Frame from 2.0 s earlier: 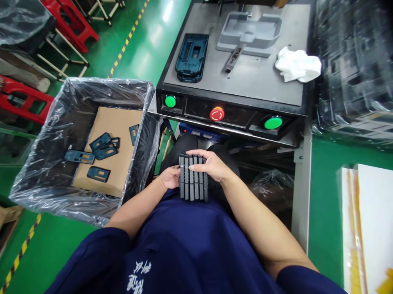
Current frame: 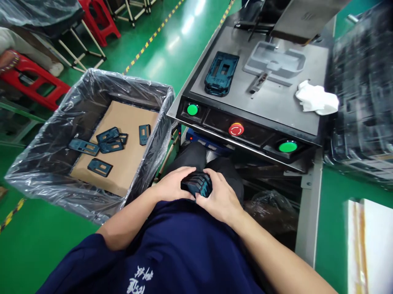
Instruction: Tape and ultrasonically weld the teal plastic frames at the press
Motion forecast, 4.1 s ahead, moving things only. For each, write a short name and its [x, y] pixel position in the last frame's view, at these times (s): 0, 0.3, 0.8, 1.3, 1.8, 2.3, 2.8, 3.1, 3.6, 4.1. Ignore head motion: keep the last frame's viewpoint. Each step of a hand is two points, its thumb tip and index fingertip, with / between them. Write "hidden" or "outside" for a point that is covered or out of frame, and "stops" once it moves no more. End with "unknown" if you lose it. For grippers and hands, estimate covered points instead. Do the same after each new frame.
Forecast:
stack of teal plastic frames: [196, 184] [199, 170] [191, 179] [192, 182] [192, 184] [193, 183] [196, 181] [197, 186] [201, 183] [212, 182]
left hand: [192, 198]/[197, 168] [185, 169]/[182, 157] [178, 163]/[192, 169] [181, 170]/[187, 173] [184, 176]/[189, 174] [186, 184]/[191, 177] [187, 197]/[200, 167] [189, 199]/[203, 168] [197, 198]/[203, 165] [210, 195]/[208, 162]
right hand: [197, 193]/[201, 170] [204, 182]/[216, 161] [190, 204]/[207, 172] [202, 198]/[204, 183] [204, 192]/[204, 176] [204, 194]/[202, 178] [205, 195]/[200, 189] [208, 195]/[201, 181] [211, 193]/[205, 178] [224, 188]/[215, 171]

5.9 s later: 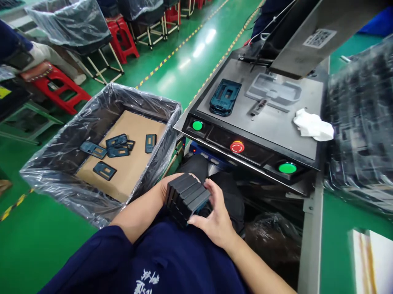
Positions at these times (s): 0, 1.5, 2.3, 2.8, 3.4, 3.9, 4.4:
stack of teal plastic frames: [187, 198] [203, 195] [202, 198] [203, 198] [202, 192] [202, 193] [202, 201]
left hand: [196, 183]/[202, 186] [201, 215]/[199, 177] [198, 216]/[202, 177] [199, 216]/[203, 177] [195, 210]/[211, 172] [196, 212]/[212, 172] [210, 198]/[211, 180]

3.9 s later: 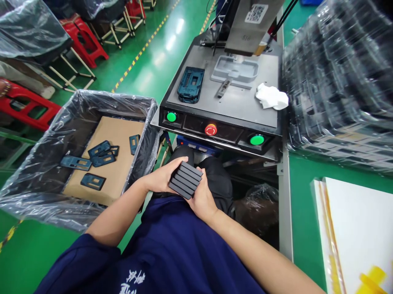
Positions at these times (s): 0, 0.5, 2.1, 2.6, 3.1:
stack of teal plastic frames: [185, 180] [186, 187] [180, 165] [185, 162] [188, 156]
left hand: [182, 197]/[190, 158] [189, 181]/[191, 166] [161, 144]/[190, 153] [166, 151]/[171, 138] [174, 140]/[177, 132]
right hand: [184, 194]/[200, 169] [185, 189]/[201, 164] [186, 154]/[180, 153] [189, 154]/[181, 154] [196, 146]/[186, 149]

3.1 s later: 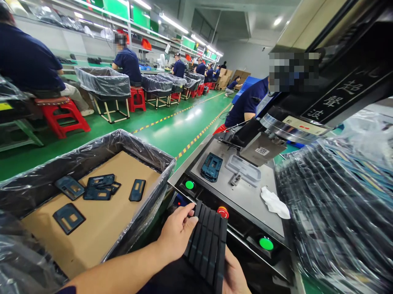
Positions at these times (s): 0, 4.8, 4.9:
single teal plastic frame: [69, 218] [98, 201] [103, 199]
left hand: [196, 218]/[196, 206] [99, 200]/[98, 202] [104, 199]/[104, 201]
right hand: [219, 237]/[202, 231] [163, 230]/[162, 228] [164, 231]/[163, 228]

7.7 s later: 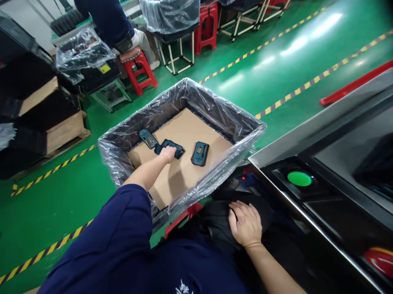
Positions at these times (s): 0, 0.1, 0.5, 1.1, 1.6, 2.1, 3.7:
small bunch of teal plastic frames: [171, 149] [170, 153] [167, 171] [170, 170] [165, 168] [171, 170] [169, 168]
left hand: [177, 156]/[176, 152] [175, 161]/[175, 158] [170, 170]/[168, 169] [166, 160]/[165, 161] [160, 158]/[159, 159] [171, 172]/[169, 157] [180, 160]/[177, 157]

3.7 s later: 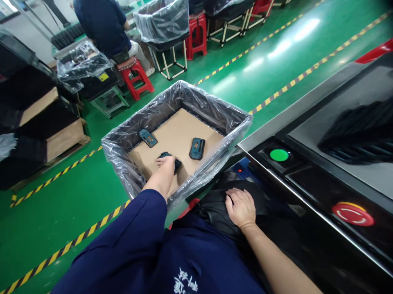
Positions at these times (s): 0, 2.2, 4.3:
small bunch of teal plastic frames: [170, 162] hidden [205, 141]

